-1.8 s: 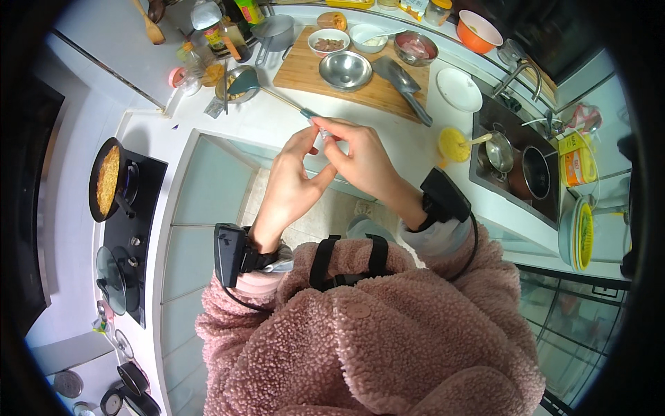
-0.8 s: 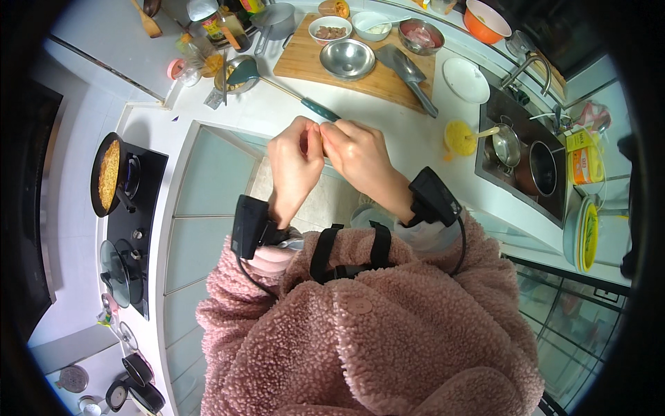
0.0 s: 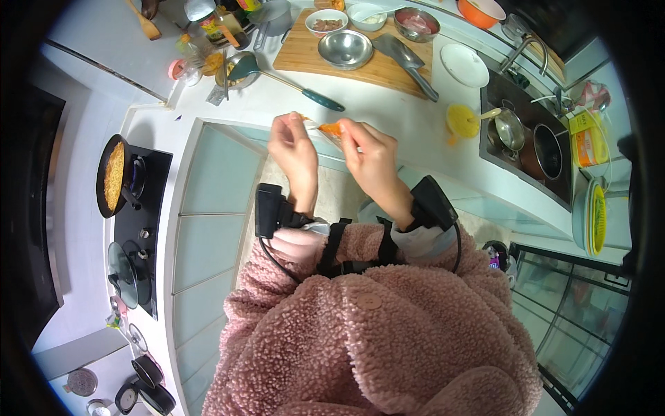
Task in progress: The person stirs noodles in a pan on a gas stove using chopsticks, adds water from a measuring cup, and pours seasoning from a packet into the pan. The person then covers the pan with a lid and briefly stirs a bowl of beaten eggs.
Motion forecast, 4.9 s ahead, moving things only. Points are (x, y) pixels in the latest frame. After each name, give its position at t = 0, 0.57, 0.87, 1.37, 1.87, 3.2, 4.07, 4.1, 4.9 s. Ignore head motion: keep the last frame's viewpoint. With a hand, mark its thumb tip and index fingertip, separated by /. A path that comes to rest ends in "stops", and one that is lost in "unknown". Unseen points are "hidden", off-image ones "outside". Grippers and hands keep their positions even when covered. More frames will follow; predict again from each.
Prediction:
orange sauce packet: (330, 130) (398, 153) (457, 174) (489, 209) (497, 205) (562, 270) (551, 239) (554, 234) (310, 166)
torn strip of packet: (306, 121) (348, 122) (424, 132) (465, 161) (515, 169) hidden hidden hidden hidden
left hand: (295, 117)/(303, 123) (329, 112)/(339, 118) (413, 123)/(418, 130) (457, 147)/(461, 155) (512, 160)/(509, 169) (514, 251)/(511, 252) (547, 240)/(546, 241) (550, 237)/(550, 236) (320, 187)/(322, 185)
right hand: (343, 131)/(343, 123) (418, 153)/(418, 151) (465, 181)/(469, 179) (499, 219)/(501, 219) (504, 206)/(503, 203) (563, 275)/(560, 281) (556, 244)/(555, 246) (558, 238)/(557, 239) (321, 178)/(320, 179)

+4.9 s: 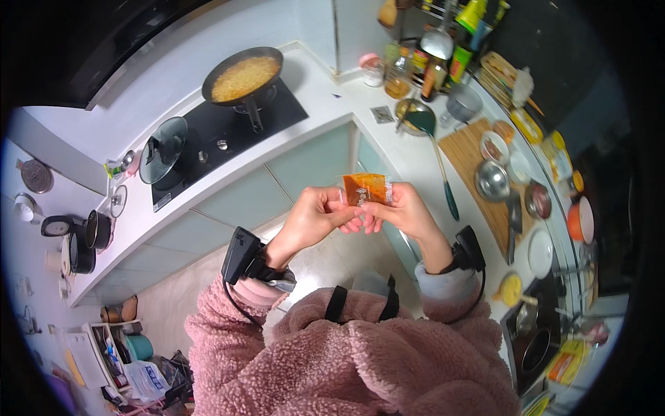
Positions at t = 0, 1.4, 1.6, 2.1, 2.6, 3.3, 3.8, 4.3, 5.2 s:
orange sauce packet: (365, 190) (245, 67) (247, 67) (250, 55) (247, 52) (251, 56) (254, 56) (254, 56) (255, 65)
left hand: (358, 210)/(359, 211) (240, 70)/(244, 73) (242, 68)/(247, 72) (239, 60)/(241, 54) (239, 51)/(241, 58) (246, 57)/(244, 58) (250, 59)/(247, 61) (250, 58)/(248, 60) (250, 71)/(249, 71)
right hand: (364, 205)/(362, 206) (247, 69)/(249, 74) (251, 65)/(250, 73) (254, 49)/(250, 55) (247, 47)/(246, 50) (251, 57)/(251, 57) (255, 56)/(258, 55) (254, 59)/(252, 59) (256, 64)/(255, 64)

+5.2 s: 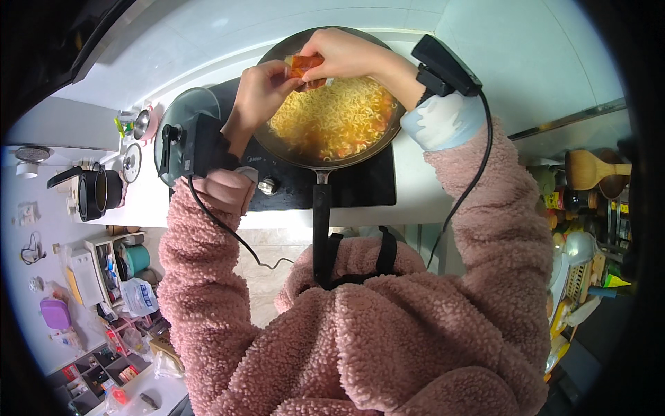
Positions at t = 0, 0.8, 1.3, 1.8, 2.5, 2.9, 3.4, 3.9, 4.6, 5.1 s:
orange sauce packet: (306, 71) (304, 71) (306, 70) (304, 71) (311, 71) (301, 71) (309, 69) (299, 71) (285, 68) (281, 76)
left hand: (294, 81)/(292, 76) (289, 80)/(286, 82) (290, 78)/(285, 75) (295, 75)/(289, 72) (295, 74)/(291, 69) (292, 74)/(288, 67) (294, 76)/(291, 69) (285, 79)/(280, 75) (276, 82)/(273, 97) (272, 91)/(273, 100)
right hand: (307, 80)/(307, 72) (319, 71)/(321, 62) (316, 75)/(314, 62) (307, 83)/(307, 71) (319, 76)/(320, 62) (301, 83)/(303, 72) (313, 76)/(314, 64) (309, 79)/(316, 66) (345, 61)/(336, 73) (371, 92)/(350, 88)

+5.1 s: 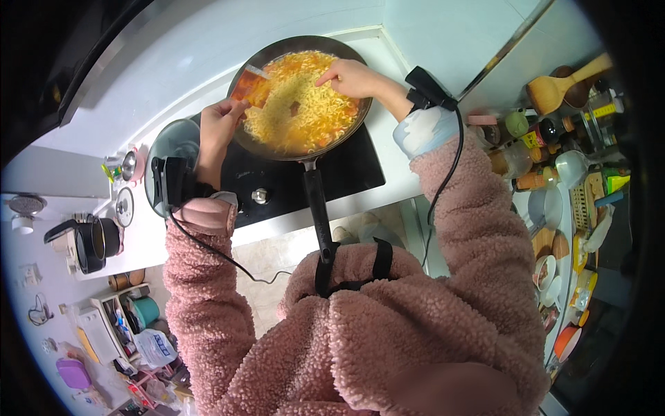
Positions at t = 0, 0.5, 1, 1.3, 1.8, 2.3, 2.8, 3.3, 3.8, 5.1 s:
orange sauce packet: (251, 87) (237, 99) (231, 84) (231, 56) (248, 64) (266, 113) (369, 215) (449, 304) (484, 344) (495, 293)
left hand: (246, 102)/(248, 111) (230, 114)/(233, 127) (218, 97)/(222, 101) (219, 68)/(224, 74) (236, 84)/(243, 79) (251, 139)/(258, 133) (415, 146)/(414, 132) (436, 325)/(436, 308) (462, 356)/(462, 342) (460, 331)/(462, 314)
right hand: (335, 85)/(316, 86) (320, 74)/(297, 73) (445, 119)/(414, 120) (542, 244)/(531, 224) (532, 265)/(528, 270) (500, 264)/(502, 267) (504, 384)/(511, 377) (473, 388)/(473, 389) (469, 386)/(468, 387) outside/(523, 411)

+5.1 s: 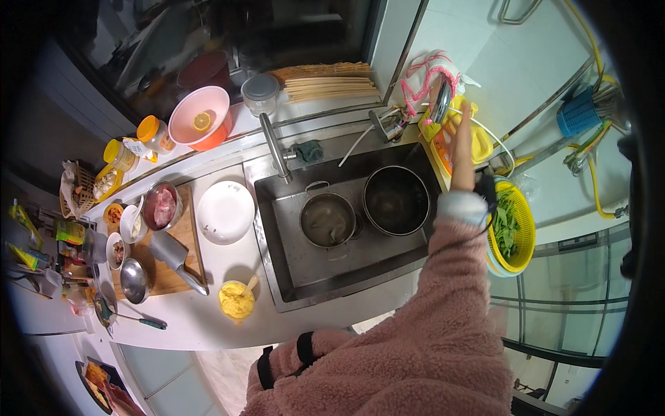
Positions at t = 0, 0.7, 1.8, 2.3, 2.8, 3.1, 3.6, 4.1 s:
orange sauce packet: (97, 375) (104, 393) (121, 392) (131, 411) outside (120, 413) (118, 407) (123, 410)
pair of metal chopsticks: (100, 319) (100, 319) (100, 319) (100, 319) (100, 310) (81, 367) (87, 389) (82, 388)
left hand: (114, 399)/(112, 392) (116, 403)/(112, 395) (129, 400)/(132, 398) outside/(139, 414) outside outside/(126, 414) (122, 410)/(121, 407) (123, 415)/(123, 406)
right hand: (459, 108)/(437, 107) (456, 77)/(443, 70) (473, 101)/(474, 101) (150, 316)/(151, 310) (118, 307)/(122, 310) (90, 351)/(94, 351) (89, 384)/(88, 380) (86, 383)/(86, 381)

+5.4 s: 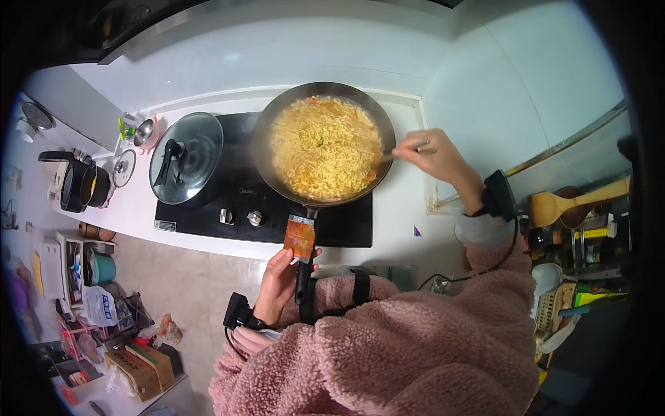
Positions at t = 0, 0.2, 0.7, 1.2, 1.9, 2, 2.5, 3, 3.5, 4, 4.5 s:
pair of metal chopsticks: (403, 155) (368, 170) (334, 117) (369, 155) (337, 134) (326, 118) (348, 128) (382, 167) (335, 160) (317, 120) (361, 151)
right hand: (391, 159)/(391, 158) (364, 174)/(365, 170) (332, 119)/(334, 116) (369, 157)/(369, 157) (341, 140)/(343, 135) (330, 123)/(330, 117) (350, 131)/(351, 131) (392, 173)/(393, 170) (344, 168)/(345, 158) (322, 117)/(326, 115) (366, 156)/(368, 157)

